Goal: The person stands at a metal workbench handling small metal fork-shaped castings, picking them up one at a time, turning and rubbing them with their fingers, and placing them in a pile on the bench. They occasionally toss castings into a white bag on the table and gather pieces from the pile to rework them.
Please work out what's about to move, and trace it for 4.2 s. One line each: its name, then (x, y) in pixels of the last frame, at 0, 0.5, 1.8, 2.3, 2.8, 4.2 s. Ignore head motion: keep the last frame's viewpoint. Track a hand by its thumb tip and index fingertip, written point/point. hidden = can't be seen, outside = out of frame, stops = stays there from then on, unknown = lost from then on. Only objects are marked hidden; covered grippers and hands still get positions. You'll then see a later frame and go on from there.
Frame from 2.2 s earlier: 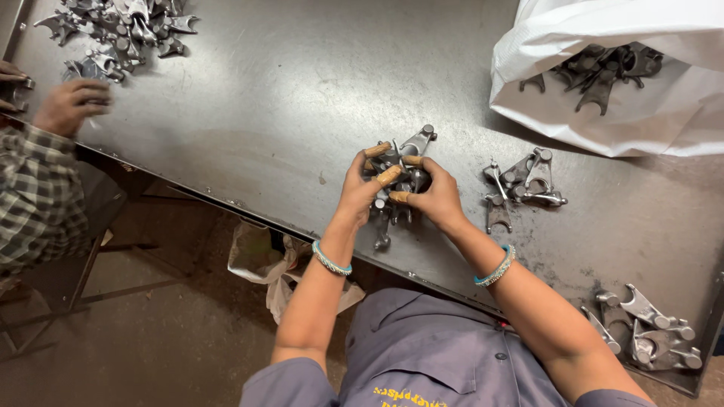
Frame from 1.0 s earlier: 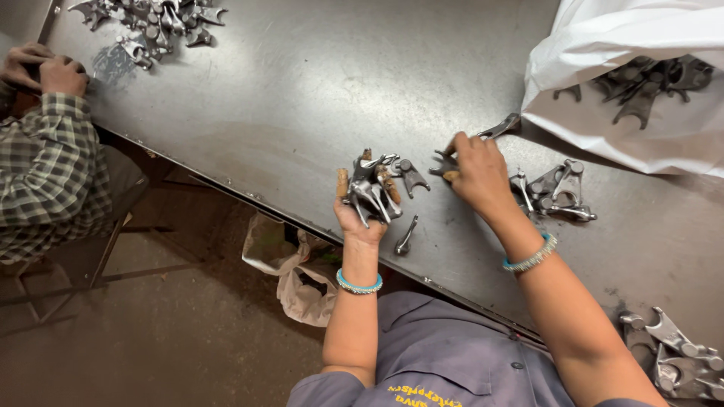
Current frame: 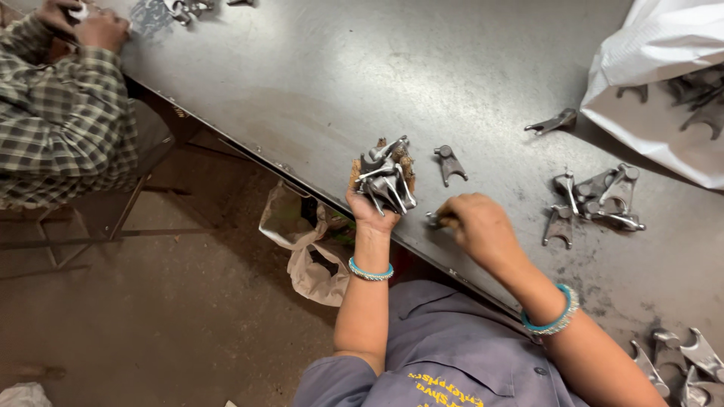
metal fork casting: (554, 123) (554, 123) (554, 123) (554, 123) (554, 123) (538, 173)
dark metal fork casting: (450, 165) (450, 165) (450, 165) (450, 165) (450, 165) (537, 282)
left hand: (356, 165)/(374, 152) (354, 170)/(380, 151) (261, 218)/(271, 201) (289, 226)/(281, 226) (297, 228)/(288, 224) (540, 188)/(553, 159)
right hand: (445, 221)/(442, 213) (398, 203)/(383, 192) (403, 167)/(379, 147) (363, 191)/(366, 161) (361, 182)/(348, 173) (531, 293)/(549, 275)

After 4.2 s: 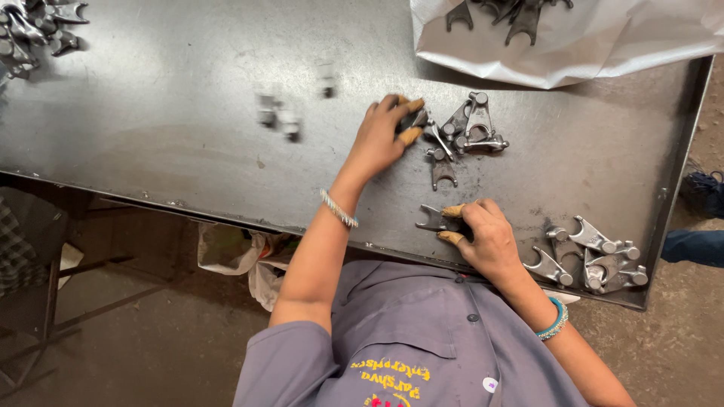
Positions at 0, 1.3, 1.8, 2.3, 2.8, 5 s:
metal fork casting: (413, 120) (445, 173) (441, 177) (477, 207) (484, 223) (244, 320)
dark metal fork casting: (443, 222) (462, 208) (356, 163) (376, 157) (410, 189) hidden
metal fork casting: hidden (390, 123) (390, 123) (406, 137) (435, 162) hidden
metal fork casting: hidden (376, 104) (376, 104) (389, 107) (408, 140) (408, 140)
left hand: (419, 134)/(420, 102) (425, 195)/(443, 191) (391, 166)/(359, 130) (407, 178)/(383, 126) (438, 211)/(417, 156) (245, 310)/(236, 311)
right hand: (442, 234)/(450, 212) (481, 209)/(475, 206) (432, 198)/(439, 153) (472, 216)/(487, 192) (503, 217)/(501, 196) (472, 175)/(482, 157)

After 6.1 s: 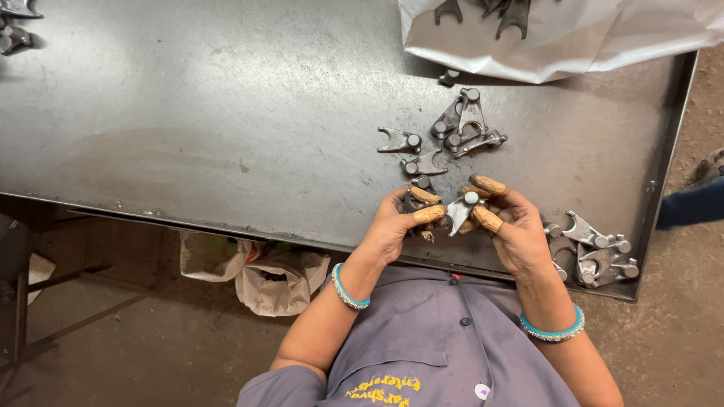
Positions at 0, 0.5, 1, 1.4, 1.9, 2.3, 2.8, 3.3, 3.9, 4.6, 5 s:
dark metal fork casting: (414, 207) (413, 209) (368, 208) (171, 258) (159, 254) (326, 174) (403, 205) (162, 265) (276, 243) (400, 219) (349, 185)
metal fork casting: (422, 185) (422, 185) (422, 185) (410, 180) (440, 190) (461, 206) (448, 205) (176, 227) hidden hidden hidden
metal fork casting: (462, 211) (454, 207) (405, 215) (162, 230) hidden hidden hidden hidden hidden hidden hidden
metal fork casting: (425, 165) (425, 165) (425, 165) (425, 165) (425, 165) (425, 165) (425, 165) (420, 165) (446, 190) (396, 203) (385, 196)
left hand: (435, 210)/(433, 197) (429, 197)/(432, 196) (391, 211)/(388, 204) (178, 232)/(175, 239) (163, 222)/(149, 222) (350, 167)/(346, 153) (427, 209)/(423, 194) (171, 242)/(153, 246) (139, 248)/(135, 255) (394, 183)/(405, 177) (377, 189)/(360, 157)
right hand: (481, 209)/(477, 185) (479, 213)/(471, 202) (439, 222)/(443, 200) (419, 197)/(431, 172) (454, 199)/(458, 172) (485, 205)/(481, 177) (469, 204)/(467, 177) (403, 196)/(417, 166) (452, 195)/(460, 182) (429, 199)/(428, 185) (400, 164)/(406, 141)

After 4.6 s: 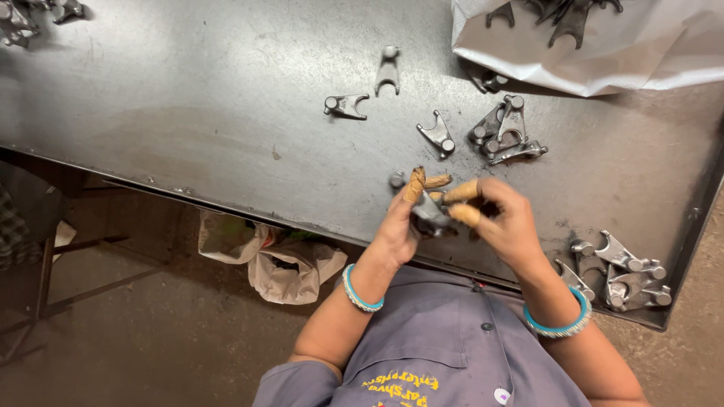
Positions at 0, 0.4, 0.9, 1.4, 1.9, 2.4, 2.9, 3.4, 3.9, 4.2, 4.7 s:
dark metal fork casting: (424, 223) (378, 183) (419, 196) (454, 215) (521, 129) hidden hidden hidden hidden hidden hidden
metal fork casting: (423, 206) (413, 198) (441, 197) (460, 200) (523, 109) hidden hidden hidden hidden hidden hidden
metal fork casting: (437, 135) (435, 135) (492, 203) (467, 230) hidden hidden hidden hidden hidden hidden hidden
cluster of metal fork castings: (506, 131) (506, 131) (506, 131) (506, 131) (506, 131) (506, 131) (504, 121) (496, 152) (476, 180) stops
metal fork casting: (345, 106) (345, 106) (345, 106) (345, 106) (345, 106) (345, 106) (345, 106) (345, 106) (347, 104) (274, 83) (124, 39)
metal fork casting: (388, 70) (388, 70) (388, 70) (388, 70) (388, 70) (388, 70) (388, 70) (388, 70) (388, 70) (393, 67) (172, 51)
left hand: (422, 186)/(433, 180) (406, 190)/(391, 156) (447, 209)/(431, 177) (452, 196)/(462, 192) (516, 66)/(539, 80) (523, 73)/(501, 78) (505, 84)/(496, 47) (481, 147)/(482, 109) (375, 100)/(327, 67) (414, 99)/(375, 45) (446, 132)/(437, 103)
right hand: (458, 205)/(458, 191) (430, 168)/(440, 145) (510, 203)/(504, 201) (481, 232)/(482, 217) (540, 181)/(542, 164) (546, 162)/(561, 139) (493, 124)/(525, 75) (485, 181)/(510, 138) (506, 205)/(531, 176) (485, 186)/(501, 157) (524, 195)/(534, 171)

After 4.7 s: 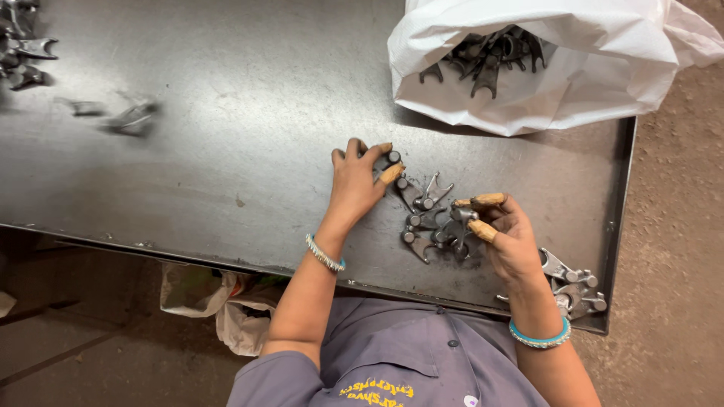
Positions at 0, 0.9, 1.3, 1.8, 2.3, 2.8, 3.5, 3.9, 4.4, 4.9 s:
cluster of metal fork castings: (432, 218) (432, 218) (432, 218) (432, 218) (432, 218) (432, 218) (432, 218) (432, 218) (445, 214) (445, 196)
metal fork casting: (462, 218) (445, 221) (434, 223) (501, 170) hidden hidden hidden hidden hidden hidden
metal fork casting: hidden (337, 122) (337, 122) (337, 122) (337, 122) (337, 122) (356, 169) (374, 206) (422, 202) (427, 199)
metal fork casting: hidden (303, 69) (303, 69) (303, 69) (303, 69) (303, 69) (343, 164) (361, 212) (409, 210) hidden
shiny metal fork casting: hidden (389, 34) (389, 34) (390, 25) (392, 17) (362, 47) (363, 160) (364, 228) (411, 228) (402, 214)
metal fork casting: hidden hidden hidden (475, 236) hidden hidden (474, 248) (477, 249) (496, 257) (492, 242)
left hand: (398, 173)/(388, 148) (421, 223)/(421, 210) (412, 218)/(412, 201) (373, 168)/(340, 140) (396, 23)/outside (362, 42)/(359, 24) (370, 184)/(350, 150) (393, 256)/(348, 193) (428, 247)/(389, 192) (414, 232)/(394, 196)
right hand: (472, 224)/(477, 202) (465, 233)/(454, 214) (452, 237)/(447, 218) (496, 158)/(491, 159) (455, 226)/(470, 185) (453, 236)/(461, 189) (467, 270)/(484, 229) (473, 262)/(489, 232) (474, 259)/(512, 243) (502, 251)/(503, 239)

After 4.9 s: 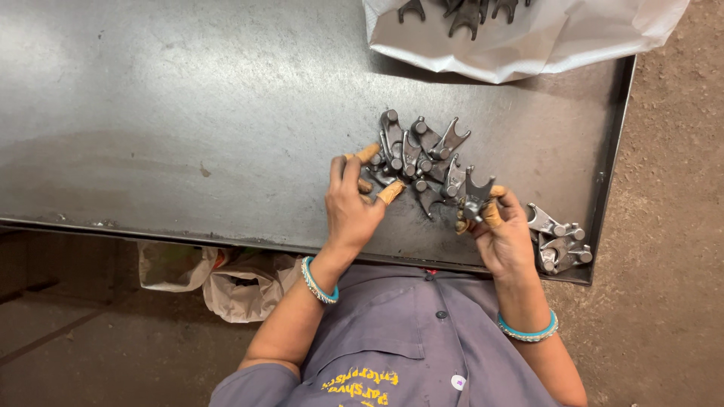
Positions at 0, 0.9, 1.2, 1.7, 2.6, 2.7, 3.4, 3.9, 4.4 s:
white woven bag: (515, 34) (515, 34) (515, 34) (515, 34) (515, 34) (515, 34) (515, 34) outside outside
metal fork casting: (476, 196) (377, 197) (382, 200) (395, 201) (387, 185) (400, 150) hidden hidden hidden
metal fork casting: (454, 179) (466, 177) (459, 194) (479, 194) (408, 190) (417, 152) hidden hidden hidden
left hand: (396, 190)/(373, 152) (400, 195)/(407, 191) (398, 203)/(404, 188) (412, 204)/(420, 190) (370, 147)/(416, 163) (384, 114)/(429, 129) (413, 31)/(389, 13) outside outside
right hand: (487, 205)/(487, 192) (438, 210)/(455, 185) (447, 211)/(465, 202) (494, 195)/(485, 193) (433, 211)/(438, 183) (430, 212)/(435, 187) (527, 112)/(564, 87) (552, 17)/(556, 19) outside

